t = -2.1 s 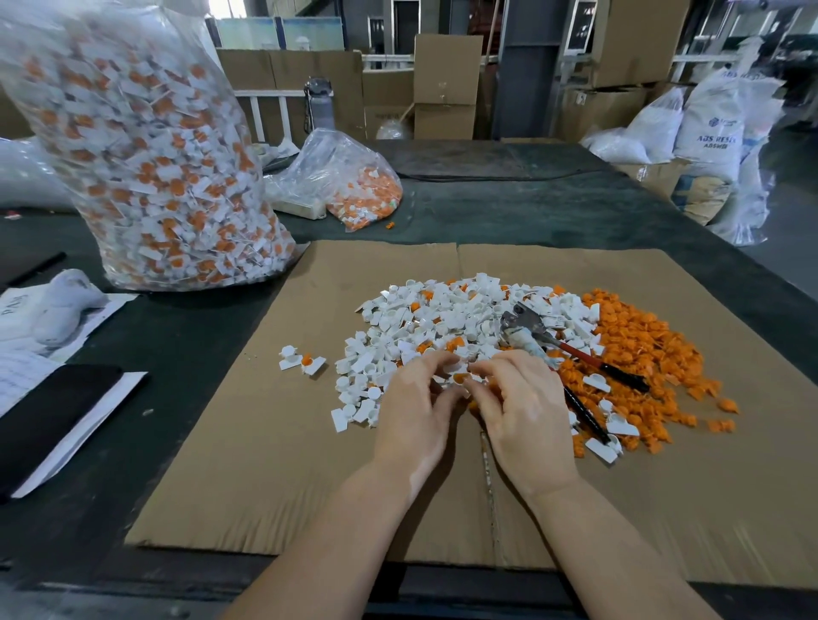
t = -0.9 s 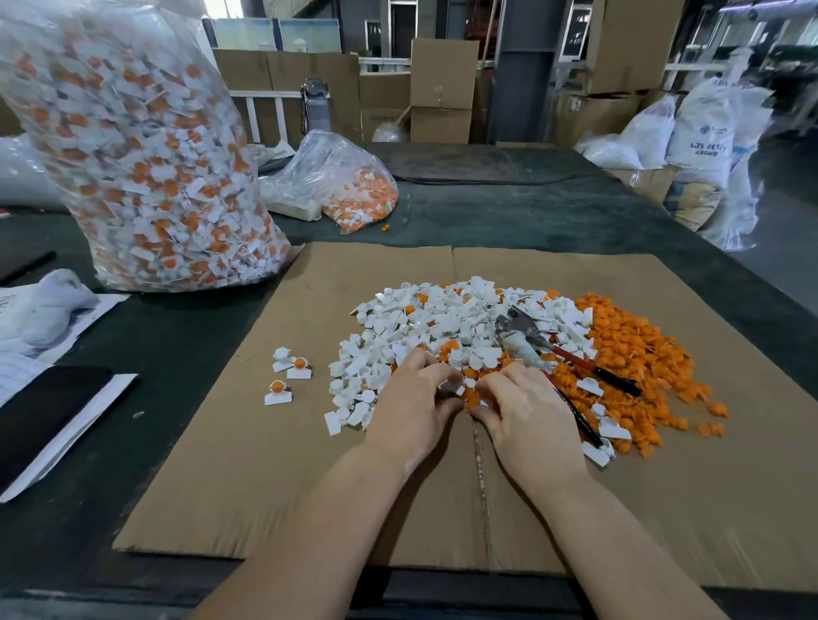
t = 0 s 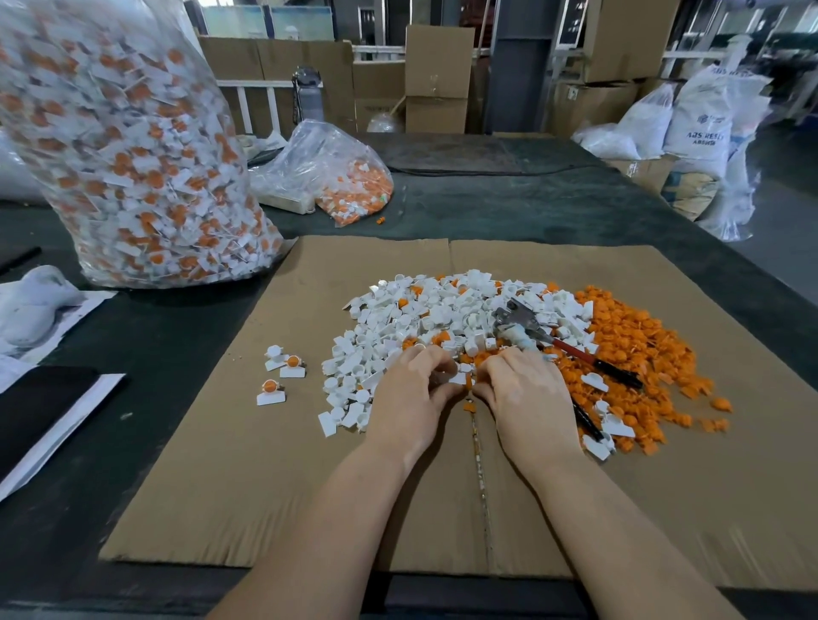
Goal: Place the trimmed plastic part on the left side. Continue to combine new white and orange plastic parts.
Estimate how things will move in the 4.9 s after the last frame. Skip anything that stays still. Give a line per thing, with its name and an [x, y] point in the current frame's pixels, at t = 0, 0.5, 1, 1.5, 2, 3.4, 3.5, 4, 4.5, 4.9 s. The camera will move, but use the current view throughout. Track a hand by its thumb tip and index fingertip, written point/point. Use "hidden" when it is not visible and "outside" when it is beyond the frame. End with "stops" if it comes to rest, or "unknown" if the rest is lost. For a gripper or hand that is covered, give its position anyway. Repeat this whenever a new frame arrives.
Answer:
pliers with red and black handles: [546, 344] [546, 344] [546, 344] [546, 344] [546, 344] [546, 344] [546, 344] [552, 345] [504, 365] [497, 371]
small white plastic part: [458, 378] [462, 381] [464, 382] [462, 369] [465, 374] [462, 368] [456, 366] [456, 354] [443, 327] [433, 330]
small orange plastic insert: [474, 376] [475, 375] [477, 375] [471, 377] [472, 380] [471, 370] [465, 365] [467, 357] [448, 327] [439, 328]
left hand: [458, 374]/[453, 360] [452, 368]/[458, 355] [459, 373]/[462, 366] [458, 373]/[460, 371] [459, 380]/[460, 380] [462, 372]/[463, 363] [462, 371]/[461, 361] [463, 357]/[462, 346] [445, 330]/[442, 321] [434, 335]/[431, 326]
right hand: [480, 388]/[491, 385] [488, 376]/[493, 383] [485, 377]/[492, 378] [482, 379]/[493, 392] [476, 384]/[491, 397] [479, 372]/[487, 345] [516, 353]/[532, 326] [539, 347]/[573, 335] [505, 384]/[504, 395] [504, 406]/[496, 403]

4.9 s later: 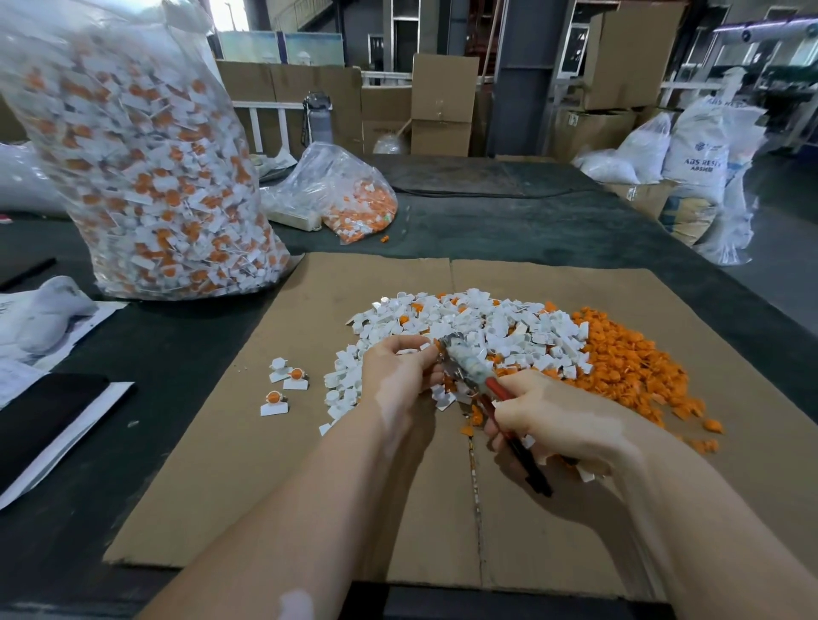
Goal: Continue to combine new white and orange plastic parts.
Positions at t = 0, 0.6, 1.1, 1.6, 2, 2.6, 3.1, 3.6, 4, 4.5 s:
pliers with red and black handles: [492, 387] [498, 384] [548, 372] stops
small white plastic part: [432, 346] [436, 353] [451, 379] [453, 394] [456, 402] [314, 363] [312, 368] stops
small orange plastic insert: [438, 345] [441, 351] hidden hidden hidden [319, 366] [314, 365] stops
left hand: [433, 351]/[430, 343] [439, 357]/[434, 349] [445, 378]/[454, 368] [466, 410]/[471, 378] [467, 406]/[467, 379] [317, 366]/[308, 342] [375, 373]/[375, 361] [441, 385]/[449, 358] [442, 387]/[457, 366] [444, 388]/[460, 375]
right hand: [499, 422]/[491, 418] [471, 386]/[493, 407] [518, 384]/[552, 352] [468, 401]/[462, 397] [468, 405]/[467, 404] [465, 401]/[466, 400] [484, 403]/[478, 397] [508, 411]/[500, 402] [490, 424]/[488, 422] [491, 400]/[487, 400]

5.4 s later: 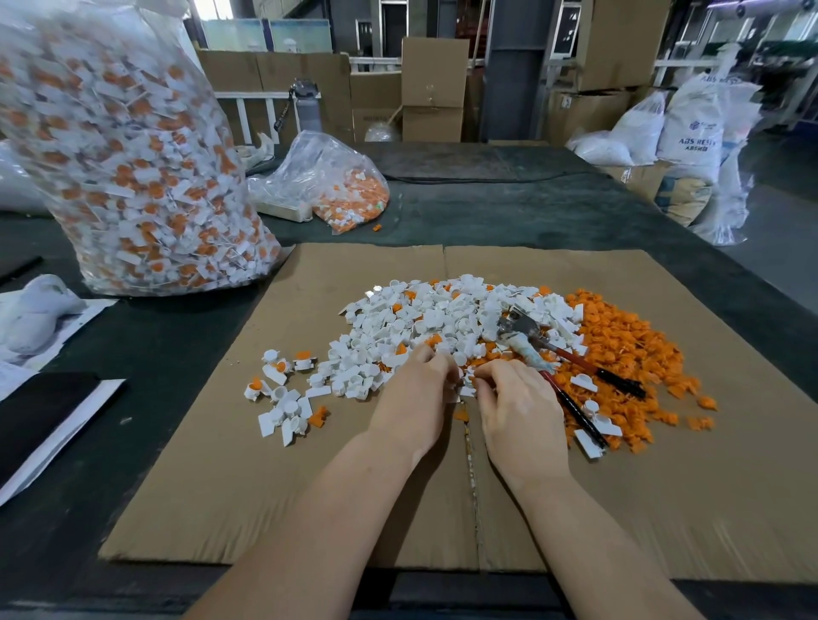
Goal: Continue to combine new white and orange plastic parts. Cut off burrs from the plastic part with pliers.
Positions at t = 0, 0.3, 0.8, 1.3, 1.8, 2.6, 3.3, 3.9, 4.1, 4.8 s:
small white plastic part: hidden hidden [456, 364] [462, 378] [464, 383] [459, 378] [455, 373] [456, 372] [454, 369] [450, 352]
small orange plastic insert: hidden hidden [476, 376] [475, 376] [469, 377] [467, 382] [464, 379] [465, 376] [465, 373] [459, 353]
left hand: [446, 380]/[458, 368] [449, 375]/[449, 375] [455, 362]/[452, 361] [456, 372]/[464, 371] [458, 377]/[458, 377] [454, 382]/[465, 369] [448, 376]/[461, 363] [459, 375]/[464, 368] [461, 369]/[460, 365] [455, 351]/[450, 347]
right hand: [481, 382]/[480, 382] [481, 383]/[481, 385] [480, 377]/[478, 377] [482, 375]/[478, 375] [477, 381]/[481, 390] [472, 392]/[481, 405] [465, 385]/[460, 359] [468, 385]/[461, 364] [481, 367]/[491, 342] [528, 341]/[555, 351]

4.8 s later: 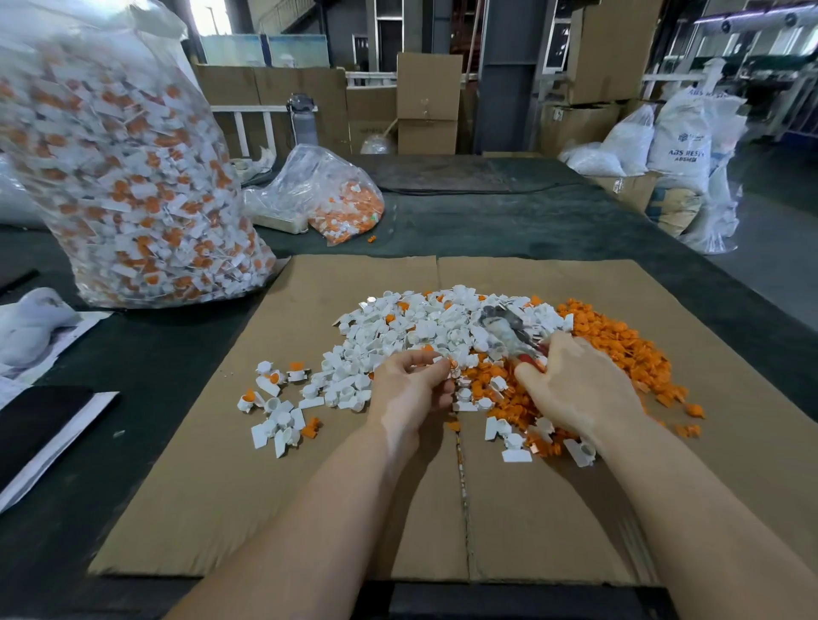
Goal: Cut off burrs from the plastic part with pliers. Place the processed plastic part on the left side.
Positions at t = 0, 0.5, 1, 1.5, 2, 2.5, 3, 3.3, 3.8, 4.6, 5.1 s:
pliers with red and black handles: [530, 359] [487, 379] [488, 384] [488, 389] [540, 367] stops
small white plastic part: [441, 362] [430, 345] [429, 345] [427, 351] [439, 377] [443, 388] [448, 393] [411, 376] [314, 359] stops
small orange plastic insert: [450, 363] [443, 358] [436, 352] [429, 347] hidden hidden hidden [421, 375] [316, 354] hidden hidden
left hand: [446, 361]/[441, 357] [426, 343]/[424, 343] [427, 348]/[426, 347] [428, 352]/[425, 350] [431, 377]/[442, 360] [441, 397]/[446, 368] [458, 402]/[457, 372] [419, 371]/[417, 353] [306, 351]/[309, 351] [442, 384]/[450, 376] [448, 381]/[447, 384]
right hand: [517, 351]/[544, 361] [487, 401]/[495, 413] [480, 403]/[484, 416] [458, 398]/[486, 410] [512, 373]/[555, 357] [459, 402]/[457, 400] [461, 400]/[463, 399] [455, 396]/[460, 390] [458, 398]/[460, 395] [492, 406]/[488, 392] [477, 395]/[481, 388]

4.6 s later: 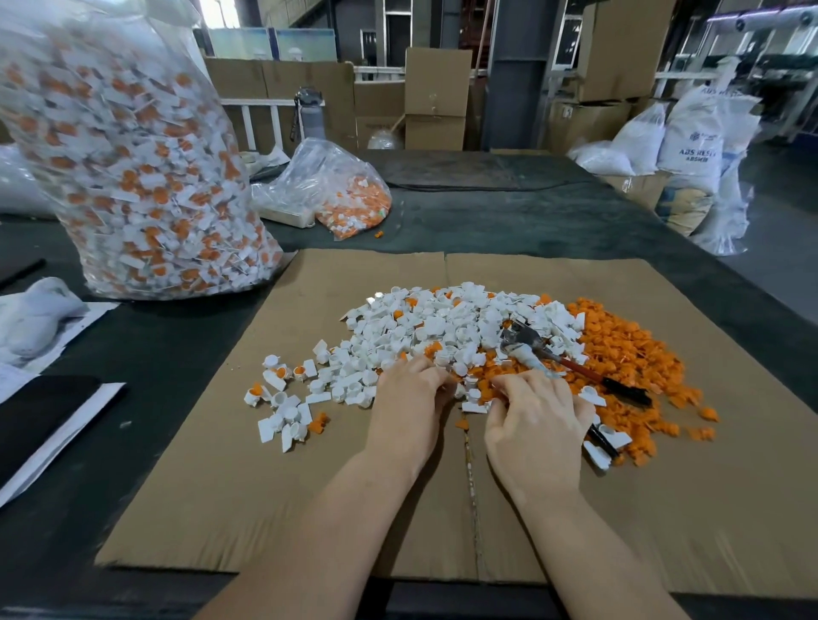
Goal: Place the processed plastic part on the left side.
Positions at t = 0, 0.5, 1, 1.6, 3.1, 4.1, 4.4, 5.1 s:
small orange plastic insert: hidden [483, 384] [476, 385] [468, 386] [462, 392] [478, 382] [482, 377] [492, 371]
left hand: [451, 381]/[459, 374] [457, 379]/[456, 381] [452, 382]/[460, 375] [456, 388]/[456, 383] [449, 385]/[460, 382] [465, 386]/[477, 369] stops
right hand: [501, 405]/[498, 391] [487, 393]/[491, 387] [487, 391]/[481, 384] [476, 390]/[470, 384] [465, 402]/[460, 374] [483, 387]/[481, 384] [488, 384]/[486, 379] [499, 378]/[496, 368]

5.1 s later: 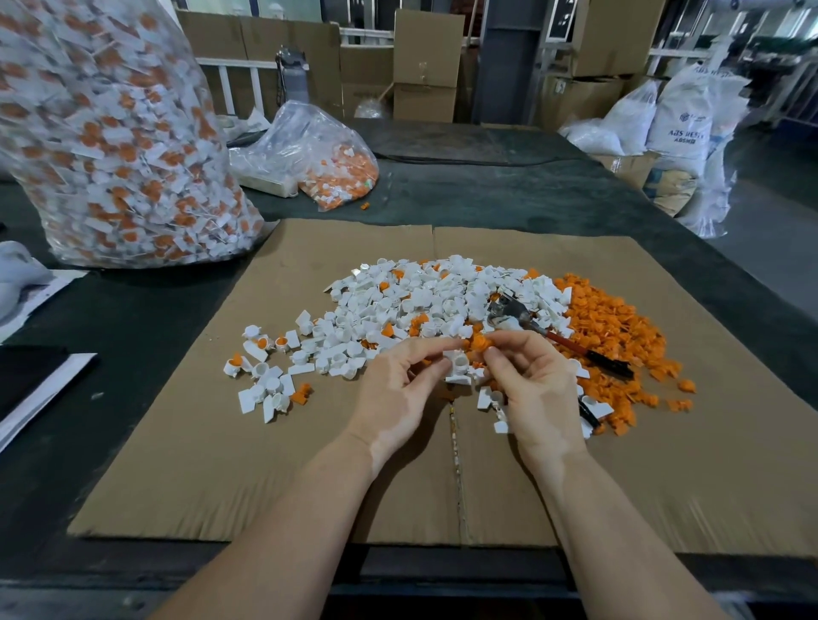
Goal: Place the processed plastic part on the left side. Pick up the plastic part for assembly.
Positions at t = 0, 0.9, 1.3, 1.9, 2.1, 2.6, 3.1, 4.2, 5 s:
pliers with red and black handles: [537, 343] [537, 343] [537, 343] [537, 343] [537, 343] [537, 340] [488, 352] [523, 337] [527, 338]
small white plastic part: [454, 355] [442, 360] [440, 361] [447, 357] [441, 351] [438, 344] [428, 312] [429, 332] [445, 355]
small orange plastic insert: [479, 343] [457, 356] [450, 364] [453, 362] [450, 357] [445, 345] [433, 310] hidden [447, 367]
left hand: [448, 357]/[465, 336] [435, 362]/[443, 353] [436, 362]/[451, 347] [450, 355]/[454, 349] [448, 351]/[450, 343] [440, 345]/[443, 336] [424, 312]/[428, 309] [425, 334]/[432, 321] [441, 363]/[449, 333]
right hand: [486, 349]/[483, 339] [458, 366]/[457, 344] [455, 367]/[443, 342] [454, 364]/[451, 342] [518, 336]/[541, 314] [529, 345]/[560, 331] [472, 360]/[479, 382] [493, 341]/[521, 338] [459, 367]/[457, 367]

